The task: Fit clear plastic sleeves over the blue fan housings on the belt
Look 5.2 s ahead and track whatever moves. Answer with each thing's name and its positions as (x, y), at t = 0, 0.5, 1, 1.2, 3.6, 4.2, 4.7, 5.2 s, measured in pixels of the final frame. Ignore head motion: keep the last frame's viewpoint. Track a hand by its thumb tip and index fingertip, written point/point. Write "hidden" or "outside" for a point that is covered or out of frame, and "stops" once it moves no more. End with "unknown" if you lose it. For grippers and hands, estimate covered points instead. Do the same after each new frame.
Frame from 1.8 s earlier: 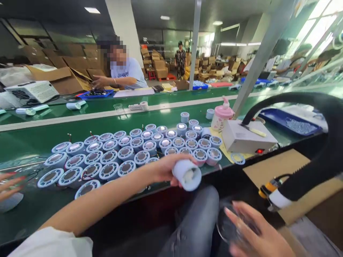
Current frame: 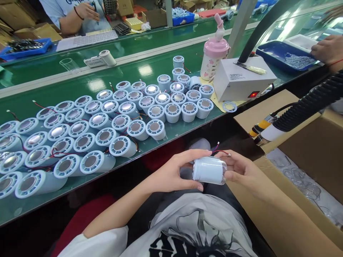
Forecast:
blue fan housing: (208, 171) (208, 173) (211, 178) (211, 180) hidden hidden (166, 61) (166, 61)
clear plastic sleeve: (211, 171) (212, 173) (215, 179) (215, 181) hidden hidden (166, 63) (166, 63)
blue fan housing: (178, 74) (178, 74) (178, 74) (178, 74) (178, 74) (153, 26) (189, 175) (198, 170)
clear plastic sleeve: hidden hidden hidden hidden hidden hidden (208, 157) (204, 170)
left hand: (204, 195)/(212, 154) (204, 195)/(213, 156) (203, 202)/(214, 160) (204, 204)/(217, 165) (169, 68)/(166, 67) (150, 24)/(168, 45) (197, 160)/(199, 166) (204, 190)/(208, 158)
right hand: (220, 173)/(214, 159) (222, 164)/(215, 161) (226, 169)/(219, 167) (224, 161)/(216, 174) unknown

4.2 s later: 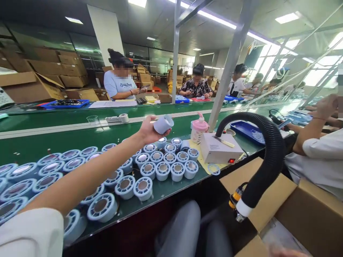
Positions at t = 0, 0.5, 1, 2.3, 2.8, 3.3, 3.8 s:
blue fan housing: (163, 124) outside (185, 253) outside outside outside outside
clear plastic sleeve: hidden (196, 235) (189, 255) outside outside outside outside
left hand: (163, 118)/(172, 126) (184, 238)/(186, 247) outside/(196, 235) outside/(197, 234) outside/(197, 240) outside/(199, 244) outside/(195, 232)

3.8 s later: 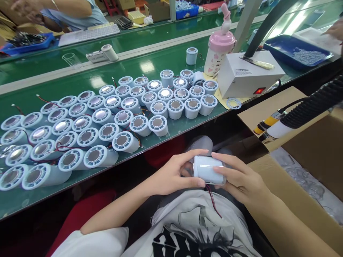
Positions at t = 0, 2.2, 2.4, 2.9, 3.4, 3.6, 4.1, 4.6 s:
blue fan housing: (208, 170) (169, 51) stops
clear plastic sleeve: (211, 171) (169, 52) stops
blue fan housing: (167, 77) (177, 144) (190, 170) (201, 165) (204, 165) (205, 167) (206, 169) (207, 170)
clear plastic sleeve: hidden (223, 165) (208, 146) (208, 165) (209, 165) (210, 168) (210, 170) (211, 171)
left hand: (209, 188)/(210, 152) (189, 123)/(188, 136) (200, 159)/(200, 162) (203, 184)/(209, 153) (205, 181)/(208, 148) (206, 191)/(211, 150) (203, 192)/(212, 153) (204, 193)/(215, 155)
right hand: (219, 181)/(214, 169) (216, 168)/(207, 153) (209, 157)/(201, 153) (215, 156)/(224, 167) (215, 179)/(211, 162) (216, 181)/(213, 159) (218, 176)/(213, 157) (222, 159)/(215, 164)

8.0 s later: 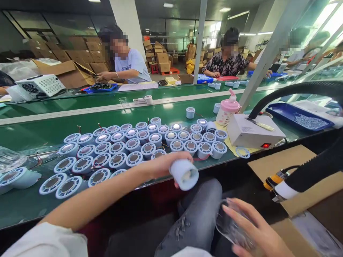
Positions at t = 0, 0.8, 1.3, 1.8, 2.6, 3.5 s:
blue fan housing: (184, 174) (213, 209) (217, 210) (219, 213) (219, 217) (278, 202)
clear plastic sleeve: (234, 225) (219, 213) (221, 214) (223, 216) (224, 222) (274, 206)
left hand: (190, 153)/(190, 166) (216, 237)/(221, 199) (217, 239)/(222, 194) (216, 240)/(223, 195) (211, 246)/(226, 202) (276, 204)/(281, 191)
right hand: (236, 237)/(225, 211) (228, 201)/(232, 216) (228, 234)/(224, 206) (232, 229)/(228, 204) (233, 207)/(227, 216) (286, 206)/(266, 203)

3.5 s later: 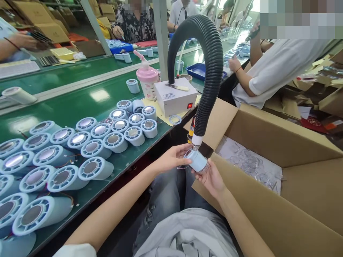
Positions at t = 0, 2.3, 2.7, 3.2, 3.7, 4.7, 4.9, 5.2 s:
blue fan housing: (197, 160) (158, 190) (151, 209) (150, 201) (154, 202) (158, 211) stops
clear plastic sleeve: hidden (242, 157) (174, 192) (158, 200) (158, 200) (161, 210) stops
left hand: (195, 163)/(199, 148) (159, 170)/(163, 182) (155, 187)/(162, 196) (159, 219)/(157, 187) (152, 216)/(156, 181) (153, 243)/(156, 192) (153, 245)/(157, 193) (153, 249)/(156, 197)
right hand: (206, 156)/(196, 161) (242, 157)/(239, 161) (175, 201)/(160, 188) (162, 194)/(170, 204) (168, 211)/(160, 195) (166, 204)/(167, 192) (166, 193)/(170, 197) (167, 186)/(169, 203)

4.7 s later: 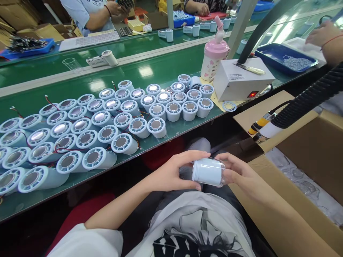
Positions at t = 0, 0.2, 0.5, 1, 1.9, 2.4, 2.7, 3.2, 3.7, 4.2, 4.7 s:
blue fan housing: (207, 172) (207, 173) (208, 174) (207, 178) (211, 154) (204, 151) (201, 150) (210, 168) (200, 160) (201, 161) (205, 166)
clear plastic sleeve: (211, 173) (211, 173) (211, 175) (213, 179) outside hidden hidden hidden hidden hidden hidden
clear plastic sleeve: hidden hidden hidden hidden hidden hidden hidden (243, 169) (208, 162) (206, 162) (209, 166)
left hand: (202, 193)/(211, 156) (201, 194)/(211, 157) (202, 196)/(213, 159) (201, 199)/(213, 163) (215, 146)/(217, 148) unknown
right hand: (219, 170)/(214, 162) (219, 161)/(214, 168) (219, 156)/(213, 172) (222, 166)/(215, 175) outside (338, 196)/(339, 200) unknown

